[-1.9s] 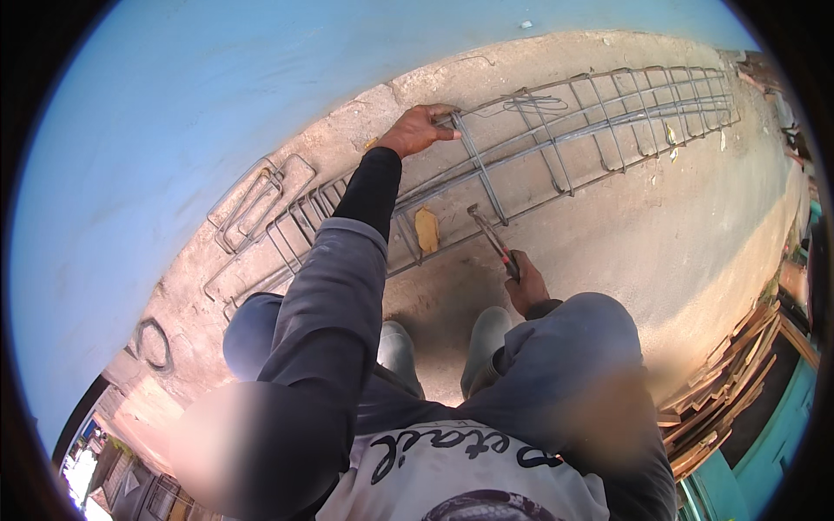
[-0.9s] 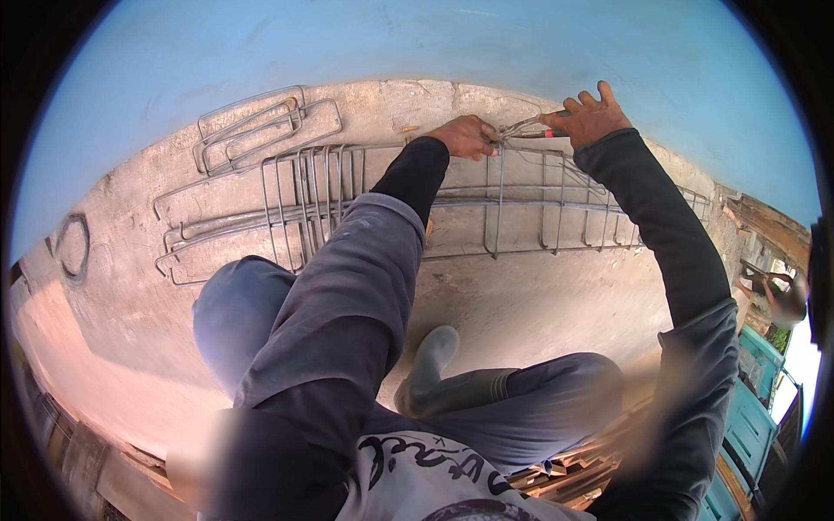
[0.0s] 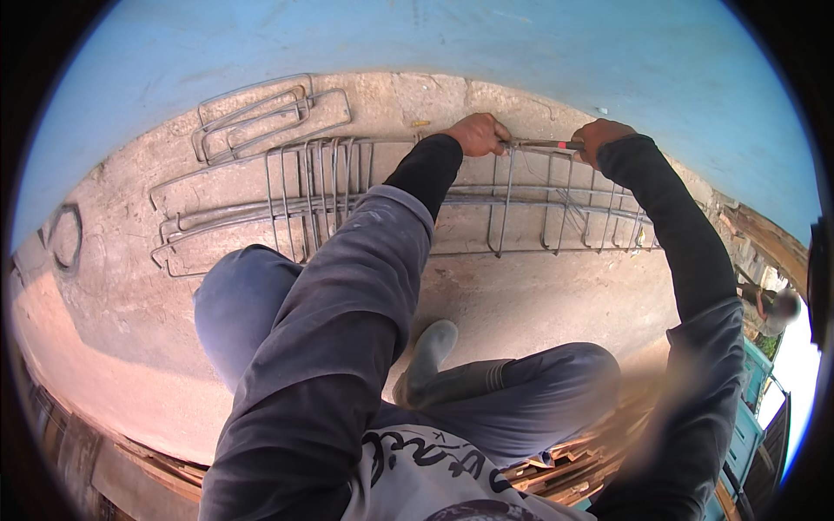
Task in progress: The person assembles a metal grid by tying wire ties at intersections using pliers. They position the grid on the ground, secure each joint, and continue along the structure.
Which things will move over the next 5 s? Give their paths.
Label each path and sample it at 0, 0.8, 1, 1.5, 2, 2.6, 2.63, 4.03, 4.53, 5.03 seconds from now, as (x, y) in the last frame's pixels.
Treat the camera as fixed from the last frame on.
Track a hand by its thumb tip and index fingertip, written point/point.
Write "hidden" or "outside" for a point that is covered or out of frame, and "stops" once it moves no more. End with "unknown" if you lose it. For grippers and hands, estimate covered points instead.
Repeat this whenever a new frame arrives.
pliers with red and black handles: (547, 145) (560, 155) (563, 159) (550, 155) (551, 162) (572, 155) (571, 155) (574, 160) (570, 151) (578, 152)
length of thin tie wire: (519, 146) (519, 142) (518, 146) (538, 105) (573, 131) hidden hidden hidden (600, 134) (602, 141)
left hand: (506, 156)/(506, 140) (504, 158)/(507, 144) (505, 159)/(508, 145) (507, 156)/(508, 143) (507, 156)/(509, 143) (563, 173)/(560, 145) (563, 171)/(561, 144) (560, 163)/(571, 148) (562, 155)/(562, 143) (575, 165)/(574, 130)
right hand: (581, 154)/(576, 143) (570, 155)/(574, 167) (583, 188)/(580, 164) (579, 166)/(580, 150) (580, 176)/(578, 155) (579, 162)/(599, 178) (577, 163)/(599, 180) (583, 162)/(603, 185) (630, 177)/(621, 130) (590, 159)/(616, 165)

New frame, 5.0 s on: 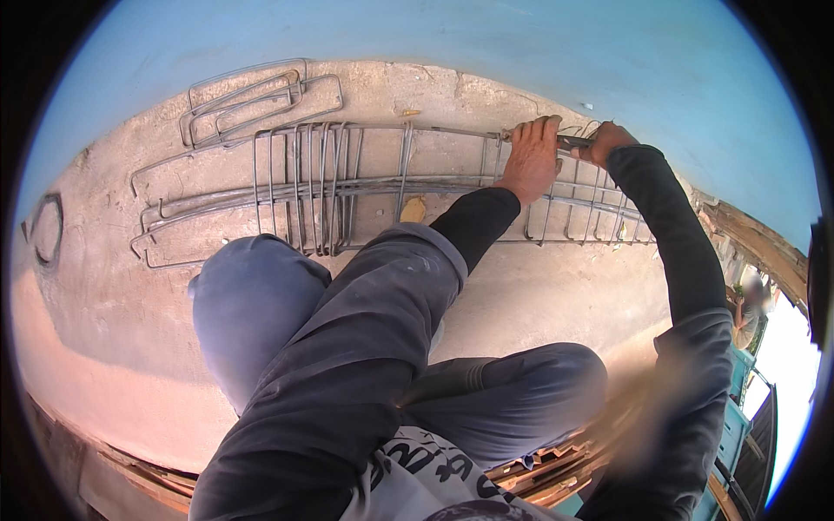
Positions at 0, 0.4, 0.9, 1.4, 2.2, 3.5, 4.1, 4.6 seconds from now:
pliers with red and black handles: (560, 141) (563, 149) (552, 133) (555, 155) (552, 150) (588, 196) stops
length of thin tie wire: (584, 130) (584, 137) (566, 118) (574, 125) (586, 137) (497, 264) hidden hidden
left hand: (558, 153)/(558, 119) (548, 150)/(557, 137) (546, 145)/(554, 122) (543, 158)/(557, 146) (544, 165)/(554, 149) (478, 194)/(466, 190) (495, 145)/(474, 121) (494, 138)/(476, 124)
right hand: (572, 148)/(598, 154) (574, 158)/(592, 166) (592, 138)/(592, 129) (585, 170)/(585, 158) (571, 168)/(591, 166) (592, 212)/(591, 214) (466, 228)/(476, 207) (468, 226)/(472, 209)

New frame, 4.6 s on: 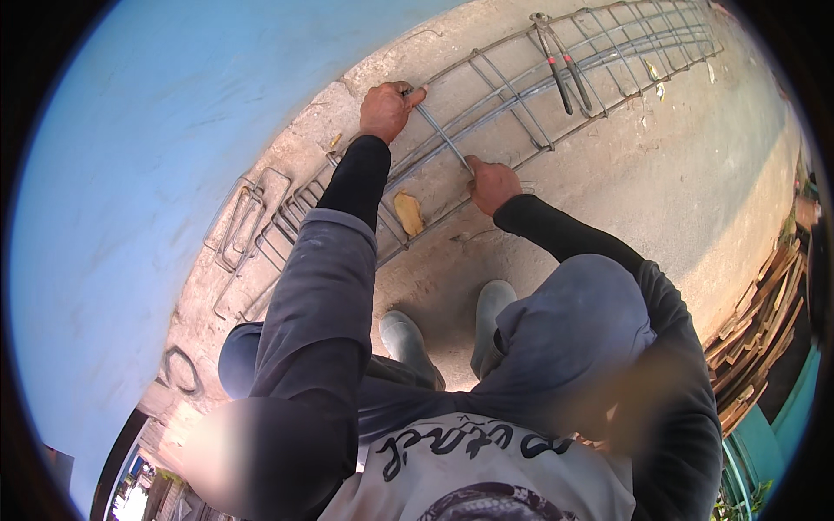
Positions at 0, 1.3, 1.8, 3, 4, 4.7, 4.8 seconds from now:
length of thin tie wire: hidden (498, 262) (529, 267) (473, 187) (463, 184) stops
left hand: (428, 91)/(410, 91) (448, 192)/(449, 189) (434, 159)/(434, 154) (449, 121)/(440, 121) (438, 123)/(437, 128) (441, 173)/(447, 162) (441, 174)/(444, 160)
right hand: (476, 181)/(469, 163) (502, 243)/(497, 242) (530, 240)/(520, 243) (462, 150)/(464, 155) (455, 150)/(449, 153) (447, 146)/(463, 149) (446, 149)/(464, 150)

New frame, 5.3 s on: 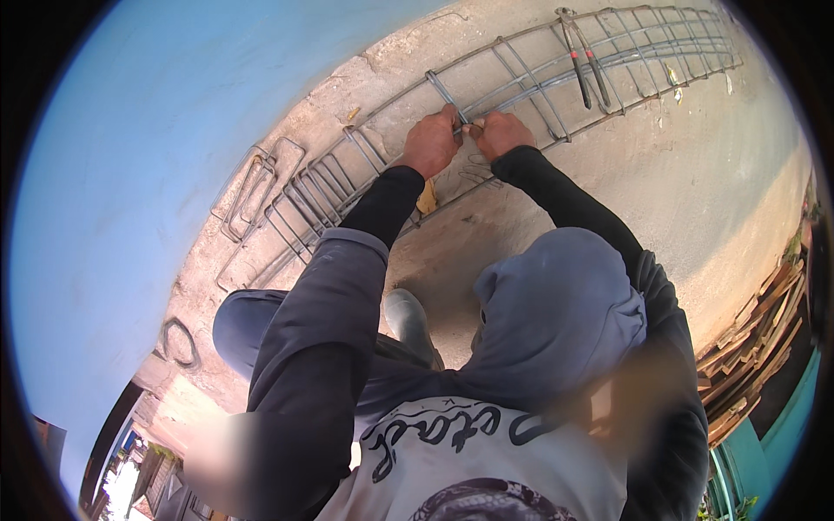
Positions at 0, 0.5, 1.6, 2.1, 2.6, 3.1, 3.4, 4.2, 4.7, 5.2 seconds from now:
length of thin tie wire: (477, 165) (488, 167) (475, 161) (501, 169) (485, 142) (473, 124) (485, 116) (523, 149) (491, 158) (546, 163)
left hand: (461, 139)/(452, 126) (462, 130)/(461, 127) (450, 146)/(450, 130) (461, 132)/(460, 126) (467, 139)/(467, 127) (477, 130)/(462, 120) (477, 127)/(463, 121) (506, 171)/(496, 163) (469, 167)/(464, 169) (535, 209)/(534, 214)
right hand: (469, 129)/(487, 134) (477, 128)/(489, 133) (472, 139)/(475, 144) (496, 155)/(484, 154) (492, 140)/(497, 143) (475, 112)/(478, 111) (496, 106)/(499, 104) (570, 82)/(587, 56) (586, 77)/(587, 58) (585, 74)/(587, 55)

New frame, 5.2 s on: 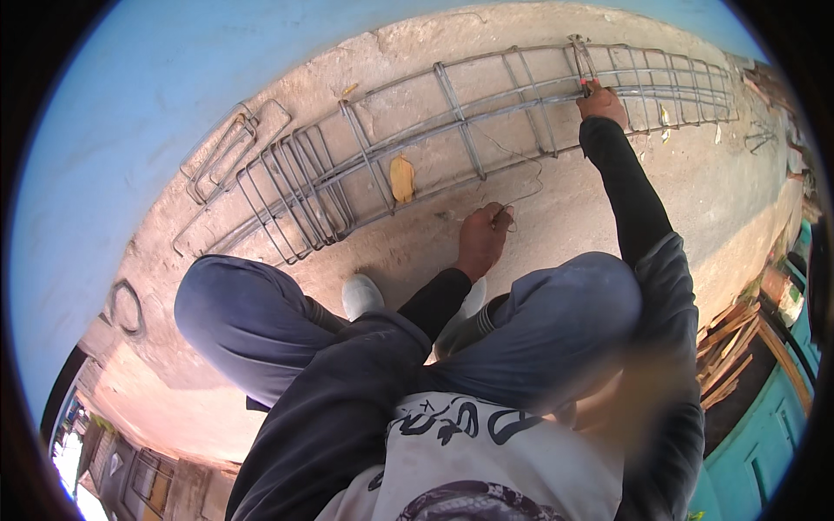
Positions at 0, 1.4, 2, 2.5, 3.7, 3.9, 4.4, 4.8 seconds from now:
pliers with red and black handles: (588, 79) (503, 47) (509, 109) (507, 120) (513, 132) (522, 130) (522, 141) (516, 121)
length of thin tie wire: (529, 173) (488, 156) (510, 208) (510, 216) (525, 77) (536, 73) (526, 115) (517, 151)
left hand: (510, 215)/(508, 220) (486, 60)/(485, 84) (532, 170)/(532, 166) (522, 169)/(525, 163) (503, 105)/(512, 104) (525, 109)/(528, 107) (502, 107)/(526, 116) (499, 99)/(520, 107)
right hand: (583, 99)/(589, 83) (504, 98)/(513, 43) (533, 118)/(506, 98) (526, 135)/(508, 112) (548, 138)/(550, 118) (563, 138)/(565, 124) (538, 145)/(559, 167) (557, 122)/(548, 97)

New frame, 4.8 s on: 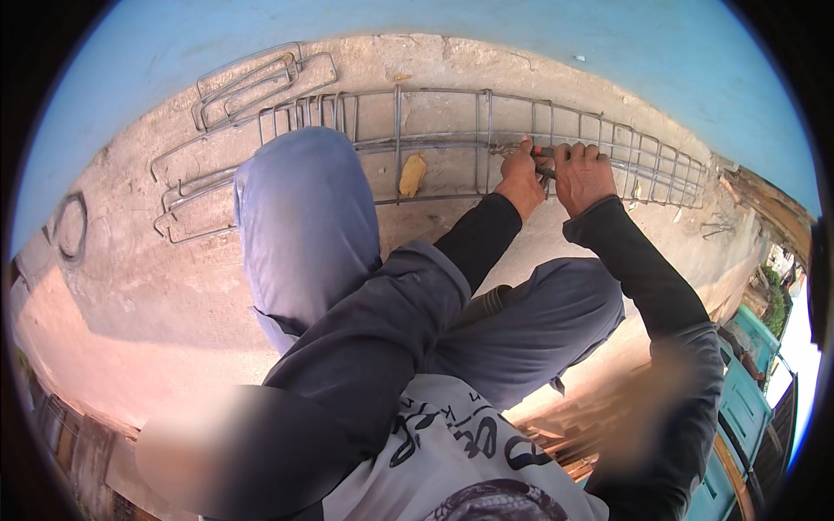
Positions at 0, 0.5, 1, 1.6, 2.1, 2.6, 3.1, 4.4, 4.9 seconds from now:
pliers with red and black handles: (540, 160) (531, 167) (528, 157) (533, 176) (526, 166) (527, 170) (522, 185) (529, 84) (529, 84)
length of thin tie wire: (524, 183) (502, 215) hidden hidden hidden hidden hidden (518, 149) (561, 167)
left hand: (523, 136)/(537, 148) (517, 141)/(534, 167) (530, 146)/(516, 156) (485, 131)/(496, 154) (504, 142)/(533, 151) (496, 140)/(513, 174) (512, 154)/(517, 162) (521, 134)/(524, 158) (515, 207)/(499, 223)
right hand: (568, 171)/(567, 151) (541, 200)/(547, 201) (543, 167)/(554, 154) (529, 186)/(530, 195) (528, 185)/(544, 164) (525, 184)/(529, 194) (524, 201)/(523, 223) (531, 128)/(517, 133) (594, 104)/(582, 102)

